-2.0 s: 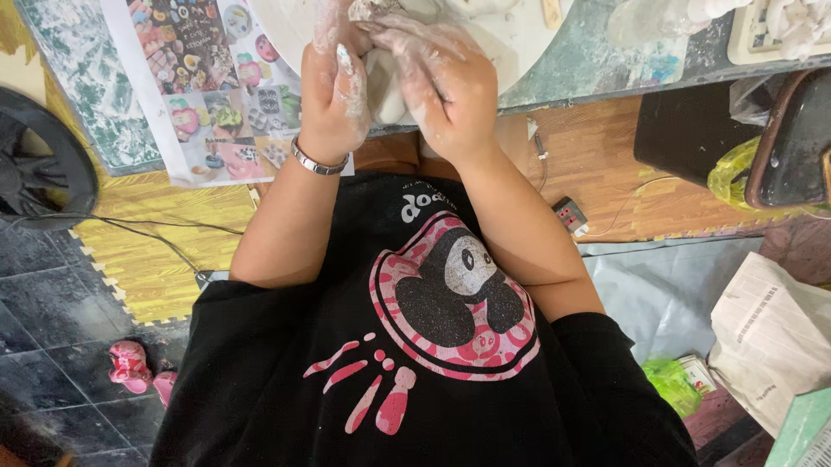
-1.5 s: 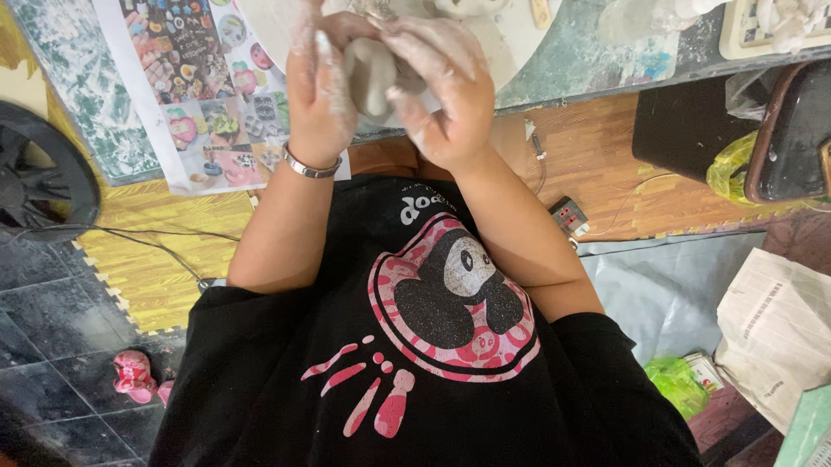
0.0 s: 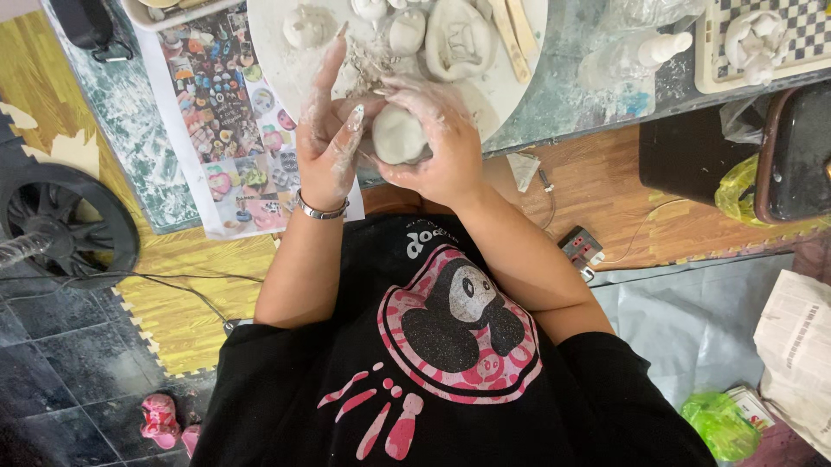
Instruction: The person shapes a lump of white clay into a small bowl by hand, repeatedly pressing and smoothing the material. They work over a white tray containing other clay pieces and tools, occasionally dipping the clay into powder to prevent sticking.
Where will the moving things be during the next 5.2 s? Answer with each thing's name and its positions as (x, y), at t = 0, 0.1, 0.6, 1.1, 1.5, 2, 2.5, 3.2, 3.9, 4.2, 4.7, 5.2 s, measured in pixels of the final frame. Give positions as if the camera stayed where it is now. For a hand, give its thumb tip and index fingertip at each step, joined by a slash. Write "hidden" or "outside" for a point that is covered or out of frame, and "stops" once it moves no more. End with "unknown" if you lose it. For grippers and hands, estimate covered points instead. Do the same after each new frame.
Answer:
lump of white clay: (399, 134) (405, 136) (386, 133) (385, 131) (381, 130) (376, 118) (370, 126) (381, 129) (377, 134) (388, 142) (384, 140) (386, 135)
left hand: (362, 114)/(336, 48) (357, 115)/(340, 51) (405, 147)/(359, 52) (392, 132)/(387, 94) (381, 121)/(380, 96) (346, 109)/(359, 65) (335, 105)/(354, 89) (382, 140)/(381, 89) (384, 136)/(372, 107) (396, 144)/(387, 111) (398, 152)/(395, 114) (391, 141)/(388, 107)
right hand: (379, 159)/(393, 96) (377, 154)/(403, 96) (379, 166)/(379, 96) (377, 154)/(402, 81) (376, 157)/(399, 86) (365, 161)/(395, 74) (366, 167)/(368, 86) (400, 166)/(425, 83) (367, 195)/(376, 100) (374, 179)/(380, 104) (386, 157)/(377, 114) (377, 166)/(394, 108)

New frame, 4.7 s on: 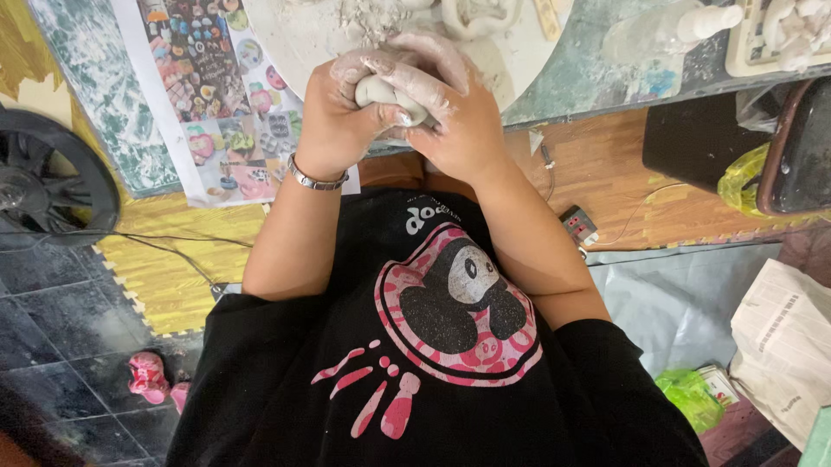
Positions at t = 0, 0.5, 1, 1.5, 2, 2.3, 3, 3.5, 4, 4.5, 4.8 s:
lump of white clay: (390, 99) (393, 93) (394, 87) (416, 67) (430, 57) (427, 55) (416, 61) (415, 70) (412, 74) (416, 63) (409, 65)
left hand: (406, 114)/(404, 69) (398, 100)/(397, 60) (365, 56)/(393, 59) (383, 93)/(409, 40) (367, 131)/(399, 63) (386, 123)/(407, 44) (414, 104)/(404, 33) (417, 114)/(410, 35) (416, 115)/(409, 38) (415, 106)/(402, 34) (426, 117)/(406, 22)
right hand: (391, 118)/(385, 67) (380, 128)/(404, 61) (382, 123)/(384, 52) (391, 113)/outside (399, 76)/outside (401, 82)/outside (383, 105)/outside (443, 40)/outside (433, 44)/(420, 7) (397, 78)/outside (446, 46)/(432, 14)

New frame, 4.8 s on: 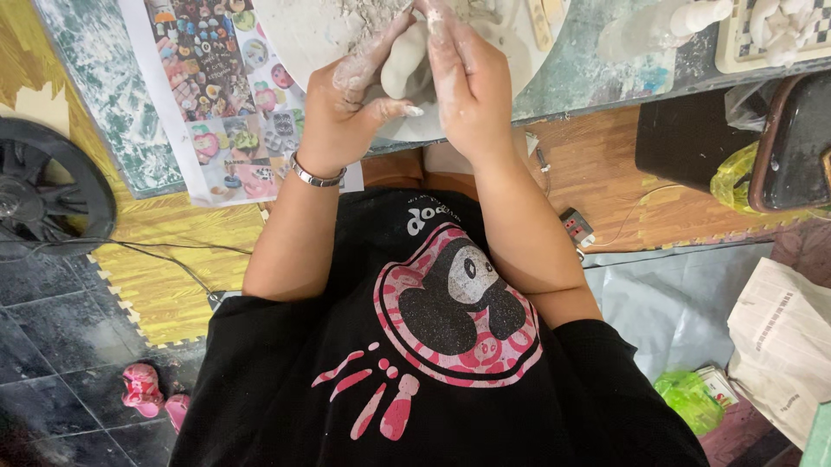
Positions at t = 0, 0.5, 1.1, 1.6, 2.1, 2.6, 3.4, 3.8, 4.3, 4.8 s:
lump of white clay: (405, 61) (398, 77) (403, 85) (400, 93) (379, 103) (385, 114) (387, 108) (451, 75) (430, 69) (423, 68)
left hand: (422, 112)/(402, 18) (357, 79)/(347, 8) (366, 94)/(349, 16) (362, 92)/(346, 13) (339, 54)/(342, 15) (348, 55)/(352, 18) (349, 53)/(373, 40) (415, 80)/(400, 2) (438, 83)/outside (426, 86)/(412, 22)
right hand: (442, 42)/(427, 11) (385, 100)/(396, 27) (385, 89)/(382, 65) (383, 132)/(375, 53) (387, 154)/(378, 61) (416, 91)/(389, 74) (374, 182)/(374, 53) (406, 106)/(452, 28) (415, 87)/(442, 23) (412, 108)/(435, 25)

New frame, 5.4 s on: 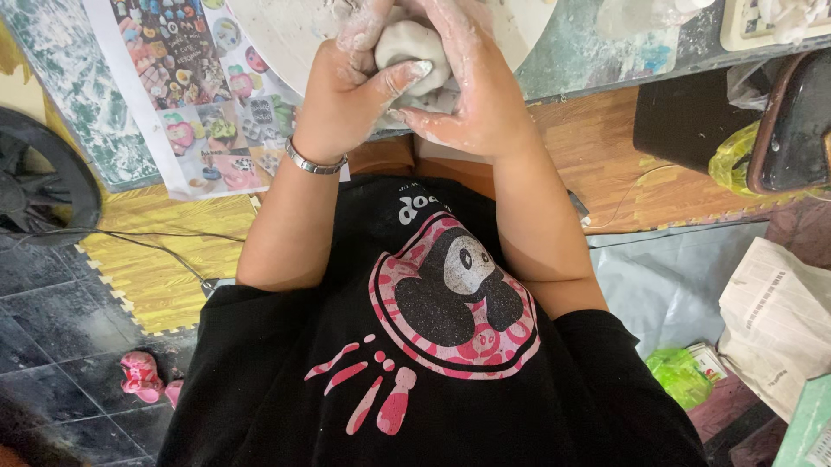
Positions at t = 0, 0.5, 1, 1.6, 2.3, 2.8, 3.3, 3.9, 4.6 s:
lump of white clay: (412, 57) (410, 58) (407, 58) (408, 60) (397, 61) (391, 71) (393, 72) (399, 75) (403, 35)
left hand: (418, 69)/(407, 5) (417, 68)/(413, 10) (416, 64)/(403, 6) (420, 76)/outside (413, 69)/outside (404, 72)/(406, 36) (406, 70)/(409, 41) (409, 80)/outside (361, 14)/outside
right hand: (400, 112)/outside (400, 113)/outside (396, 116)/(415, 2) (423, 113)/outside (413, 132)/outside (380, 142)/outside (380, 132)/outside (382, 132)/(396, 36) (400, 75)/outside

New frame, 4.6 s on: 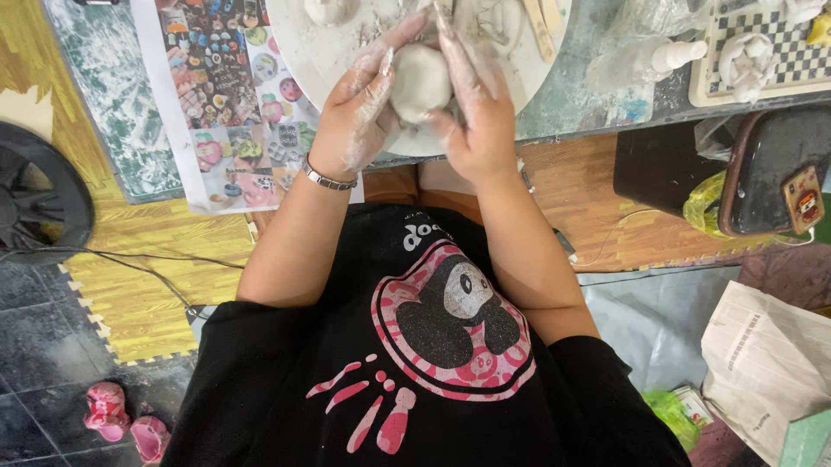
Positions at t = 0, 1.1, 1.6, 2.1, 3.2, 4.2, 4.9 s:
lump of white clay: (421, 83) (431, 106) (447, 120) (443, 82) (431, 87) (430, 98) (436, 138)
left hand: (387, 64)/(414, 22) (404, 98)/(432, 50) (419, 106)/(442, 70) (418, 76)/(425, 23) (390, 70)/(420, 23) (396, 100)/(393, 15) (381, 54)/outside
right hand: (415, 115)/(448, 30) (524, 92)/(528, 31) unknown

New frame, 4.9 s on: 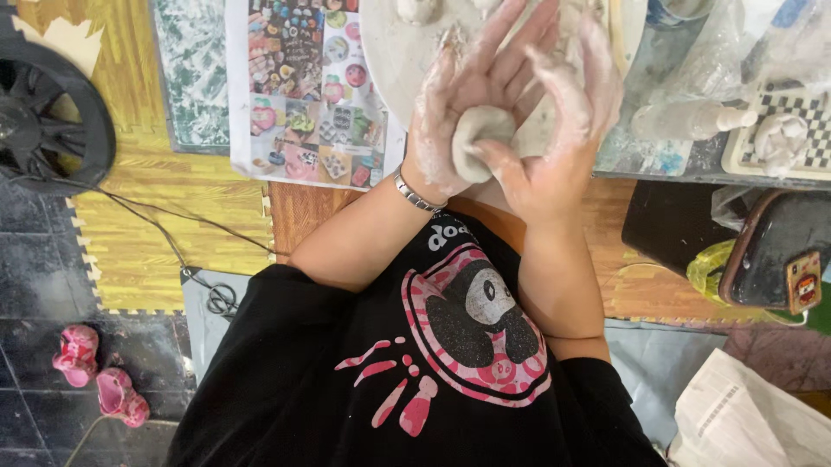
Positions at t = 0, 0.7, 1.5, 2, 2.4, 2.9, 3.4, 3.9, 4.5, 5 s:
lump of white clay: (482, 143) (492, 165) (503, 145) (521, 137) (515, 127) (502, 123) (508, 122) (522, 118) (521, 128) (519, 127)
left hand: (438, 55)/(518, 8) (476, 93)/(517, 44) (466, 106)/(471, 8) (554, 150)/(531, 40) (548, 128)/(548, 52) (511, 104)/(524, 53) (503, 85)/(509, 34) (520, 117)/(511, 33) (512, 166)/(529, 94) (525, 173)/(522, 91)
right hand: (477, 143)/(530, 65) (481, 198)/(518, 52) (498, 158)/(480, 101) (586, 109)/(518, 109) (572, 121)/(519, 110) (517, 130)/(504, 77) (536, 141)/(526, 59) (576, 118)/(545, 51) (573, 98)/(512, 61) (576, 94)/(506, 54)

